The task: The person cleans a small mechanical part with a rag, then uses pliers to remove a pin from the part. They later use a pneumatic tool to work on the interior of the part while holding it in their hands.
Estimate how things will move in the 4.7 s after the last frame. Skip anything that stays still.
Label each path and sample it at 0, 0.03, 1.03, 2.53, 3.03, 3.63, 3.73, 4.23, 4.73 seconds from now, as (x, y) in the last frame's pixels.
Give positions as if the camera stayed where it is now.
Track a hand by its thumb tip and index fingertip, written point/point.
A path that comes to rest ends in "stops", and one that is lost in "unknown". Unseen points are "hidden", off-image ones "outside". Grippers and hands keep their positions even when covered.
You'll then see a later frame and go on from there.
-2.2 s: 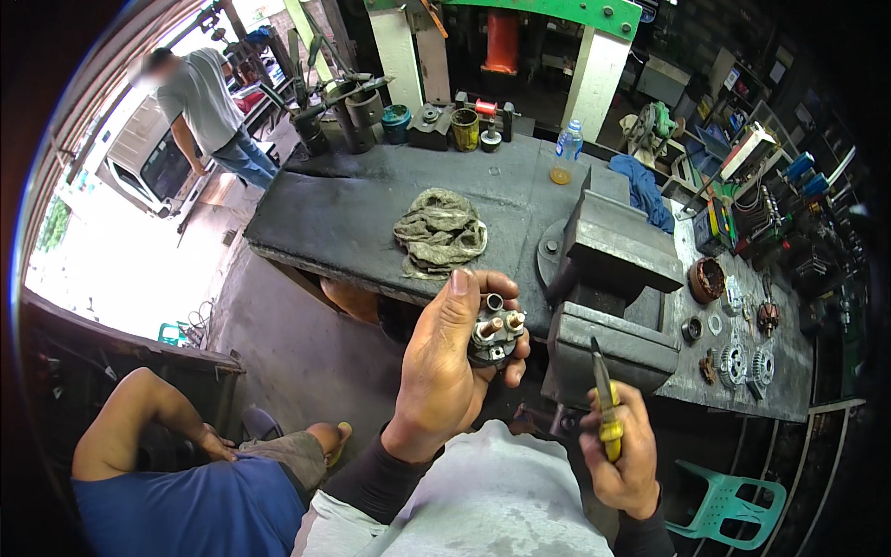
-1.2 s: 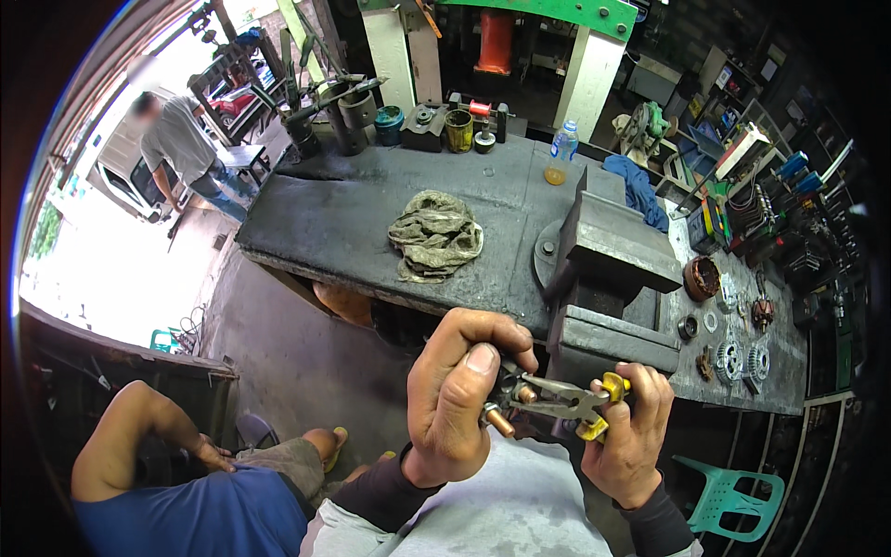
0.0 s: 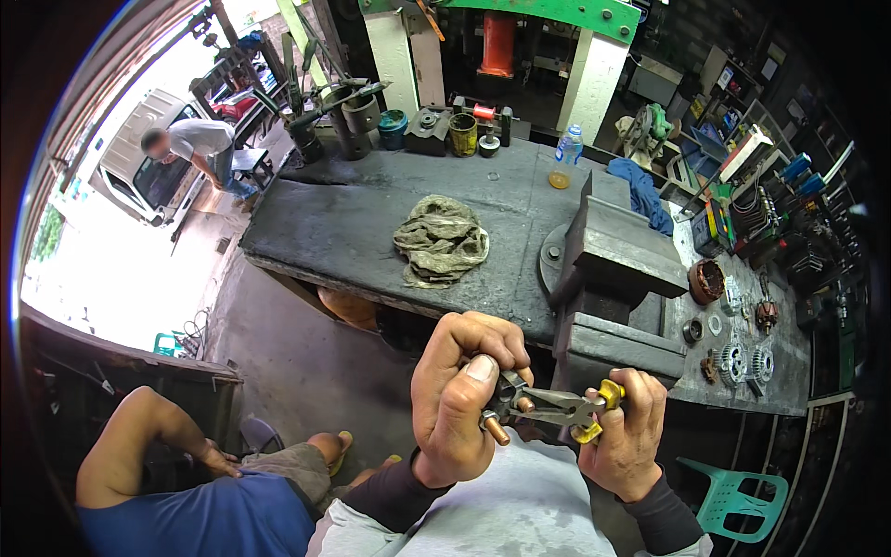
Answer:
black cylindrical solenoid with copper studs: (503, 400) (502, 400) (493, 373) (465, 355) (465, 339) (448, 324) (454, 325) (522, 337) (617, 321)
yellow-handled long-nose pliers: (583, 411) (583, 411) (578, 399) (557, 387) (554, 370) (601, 392) (618, 395) (687, 368) (748, 293)
left hand: (480, 365)/(494, 352) (479, 364)/(495, 352) (466, 342)/(487, 331) (438, 327)/(445, 302) (436, 308)/(445, 300) (430, 279)/(447, 272) (439, 281)/(457, 279) (512, 284)/(531, 302) (602, 275)/(612, 291)
right hand: (595, 413)/(603, 410) (595, 414)/(603, 411) (594, 410)/(600, 397) (582, 409)/(588, 401) (579, 396)/(586, 383) (594, 429)/(610, 402) (612, 434)/(630, 413) (689, 413)/(713, 382) (777, 300)/(789, 233)

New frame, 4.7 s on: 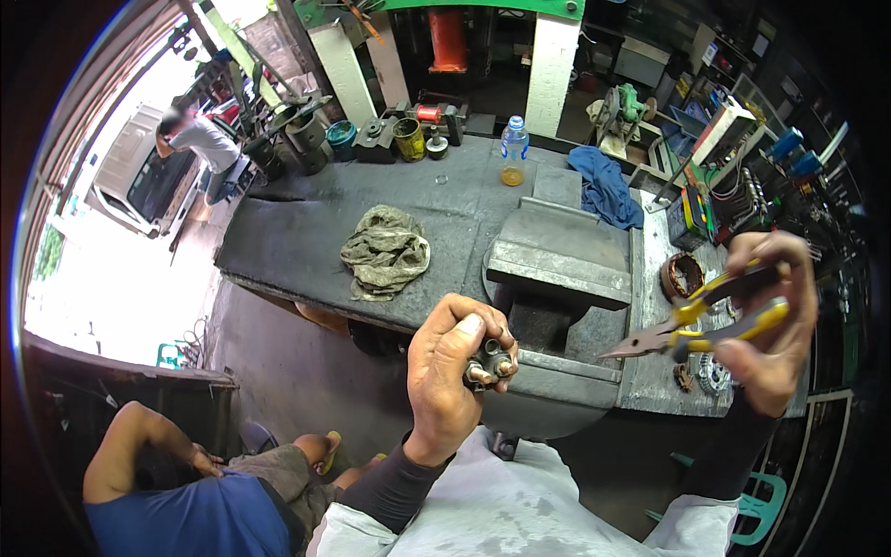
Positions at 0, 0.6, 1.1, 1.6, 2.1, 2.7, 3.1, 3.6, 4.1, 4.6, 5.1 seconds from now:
black cylindrical solenoid with copper studs: (489, 365) (470, 355) (489, 376) (500, 373) (502, 377) (506, 376) (507, 376) (509, 376) (509, 379) stops
yellow-handled long-nose pliers: (685, 329) (720, 372) (583, 380) (528, 365) (511, 361) (507, 365) (511, 368) (499, 366) (489, 361) (461, 348) (460, 347)
left hand: (465, 315)/(488, 329) (504, 391)/(493, 332) (522, 386)/(517, 351) (524, 387)/(514, 355) (521, 390)/(514, 356) (523, 389)/(515, 356) (523, 391)/(515, 355) (528, 396)/(515, 356) (530, 394)/(516, 360) stops
right hand: (728, 341)/(757, 241) (816, 357)/(810, 300) (756, 411)/(700, 323) (665, 429)/(627, 318) (631, 417)/(600, 313) (604, 453)/(594, 308) (604, 452)/(601, 323) (555, 457)/(591, 293) (506, 430)/(578, 285) (494, 394)/(497, 303) (472, 398)/(489, 329)

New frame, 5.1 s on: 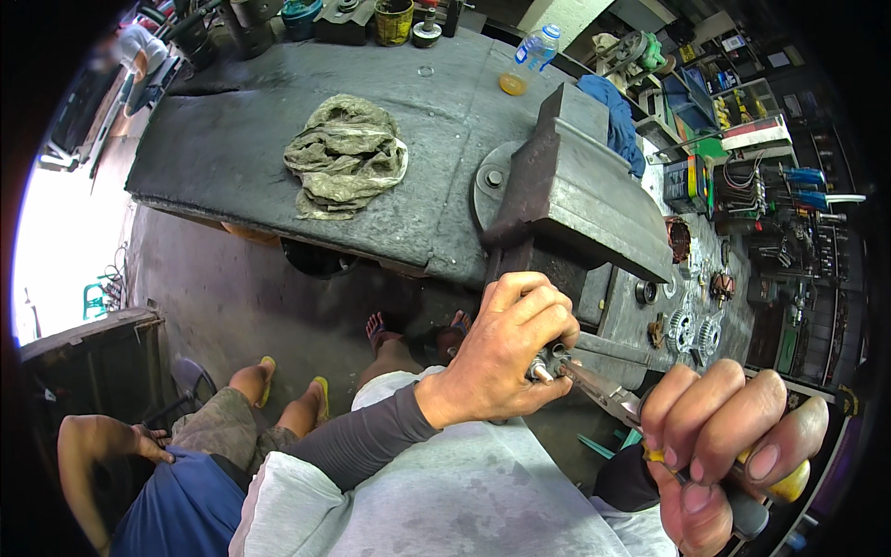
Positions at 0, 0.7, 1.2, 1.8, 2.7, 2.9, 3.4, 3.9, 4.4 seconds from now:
yellow-handled long-nose pliers: (645, 421) (650, 432) (662, 434) (648, 429) (650, 426) (650, 428) (646, 421) (644, 423) (665, 439)
right hand: (688, 508)/(772, 468) (700, 537)/(813, 409) (697, 548)/(803, 425) (700, 539)/(801, 417) (706, 516)/(808, 441) (704, 519)/(808, 441) (685, 511)/(821, 437) (675, 511)/(802, 442) (708, 547)/(824, 405)

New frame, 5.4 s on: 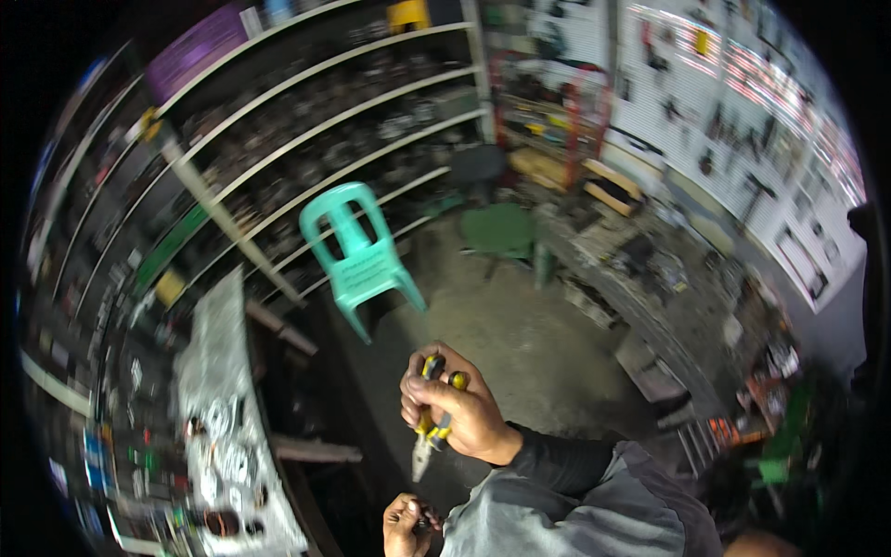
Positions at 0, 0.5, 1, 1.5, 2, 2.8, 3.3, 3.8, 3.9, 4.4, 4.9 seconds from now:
black cylindrical solenoid with copper studs: (422, 521) (510, 310) (591, 217) hidden hidden hidden (601, 208) (628, 229) (617, 250) (542, 369) (409, 516)
yellow-handled long-nose pliers: (433, 418) (550, 278) (609, 233) (724, 144) (734, 132) (732, 134) (732, 132) hidden hidden hidden hidden
left hand: (412, 502)/(421, 499) (509, 287)/(518, 295) (606, 223)/(603, 225) (598, 206)/(596, 213) (588, 208)/(588, 213) (590, 206)/(589, 213) (602, 196)/(604, 203) (633, 232)/(631, 234) (644, 253)/(642, 255) (538, 425)/(531, 409) (389, 531)/(388, 524)
right hand: (412, 388)/(417, 380) (550, 281)/(555, 276) (602, 238)/(603, 243) (721, 152)/(724, 158) (733, 138)/(741, 136) (734, 146)/(735, 145) (693, 181)/(697, 180) (592, 357)/(593, 369) (575, 357)/(580, 377) (501, 409)/(511, 427) (337, 474)/(335, 483)

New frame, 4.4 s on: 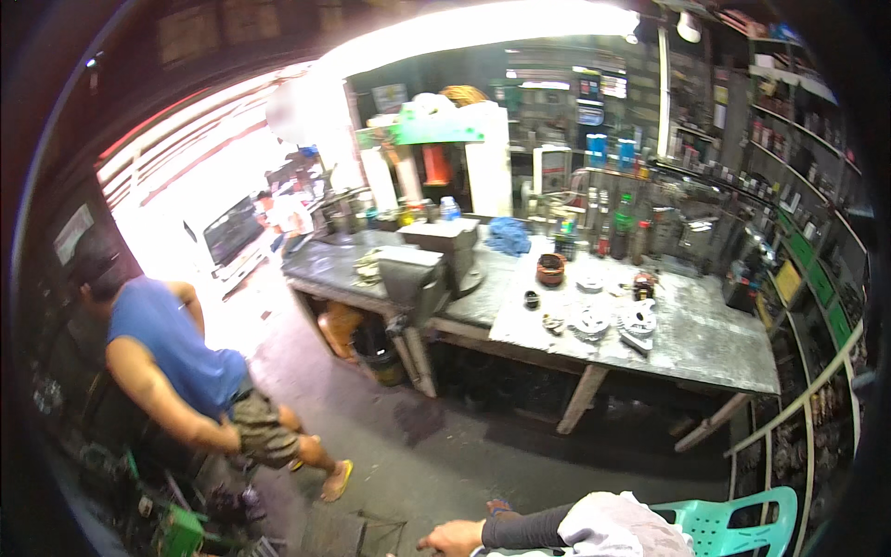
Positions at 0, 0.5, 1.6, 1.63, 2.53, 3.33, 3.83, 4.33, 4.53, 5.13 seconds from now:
black cylindrical solenoid with copper studs: outside (443, 432) (450, 283) (446, 278) (323, 275) (355, 272) (370, 271) (354, 251) (366, 233) (457, 363)
left hand: (389, 554)/outside (447, 408)/(453, 413) (454, 268)/(464, 275) (449, 263)/(460, 270) (322, 263)/(331, 263) (370, 269)/(370, 264) (373, 256)/(371, 267) (358, 243)/(363, 244) (365, 224)/(382, 229) (468, 340)/(478, 363)
right hand: (438, 556)/(422, 546) (516, 413)/(515, 404) (494, 299)/(495, 294) (494, 296)/(495, 291) (465, 240)/(472, 234) (471, 220)/(483, 216) (396, 222)/(406, 221) (389, 254)/(402, 254) (415, 294)/(431, 293) (448, 360)/(477, 343)

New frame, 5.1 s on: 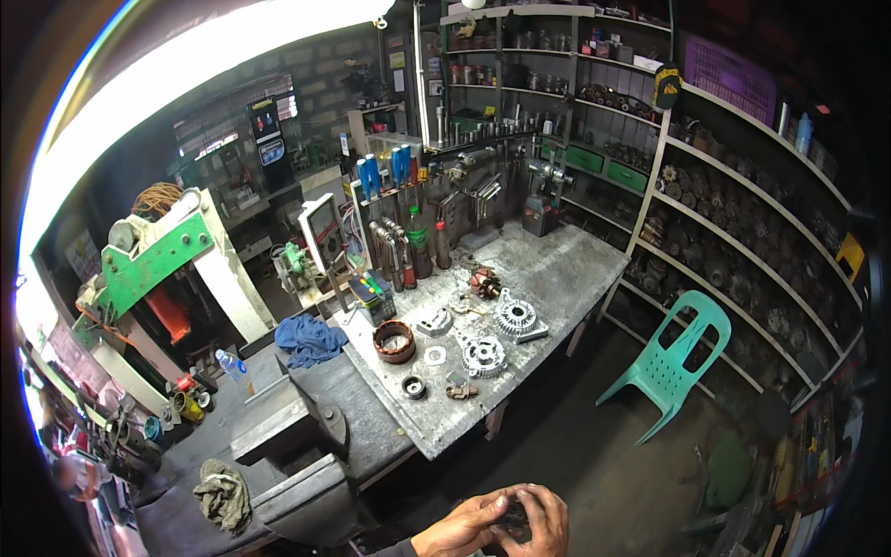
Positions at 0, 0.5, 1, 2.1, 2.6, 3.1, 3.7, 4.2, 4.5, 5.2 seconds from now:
black cylindrical solenoid with copper studs: (512, 519) (572, 397) (515, 337) (521, 310) (519, 325) (509, 380) (477, 460) (444, 542) (443, 520) (464, 489)
left hand: (505, 499)/(526, 498) (539, 397)/(537, 368) (527, 346)/(514, 312) (532, 307)/(505, 295) (530, 318)/(501, 310) (521, 375)/(487, 362) (491, 448)/(454, 446) (460, 524)/(427, 536) (463, 505)/(428, 511) (484, 474)/(451, 477)
right hand: (498, 528)/(522, 492) (551, 399)/(569, 377) (517, 339)/(517, 322) (536, 301)/(514, 294) (535, 317)/(510, 313) (529, 371)/(494, 370) (499, 438)/(468, 432) (529, 453)/(524, 457) (559, 439)/(564, 439) (560, 433)/(562, 435)

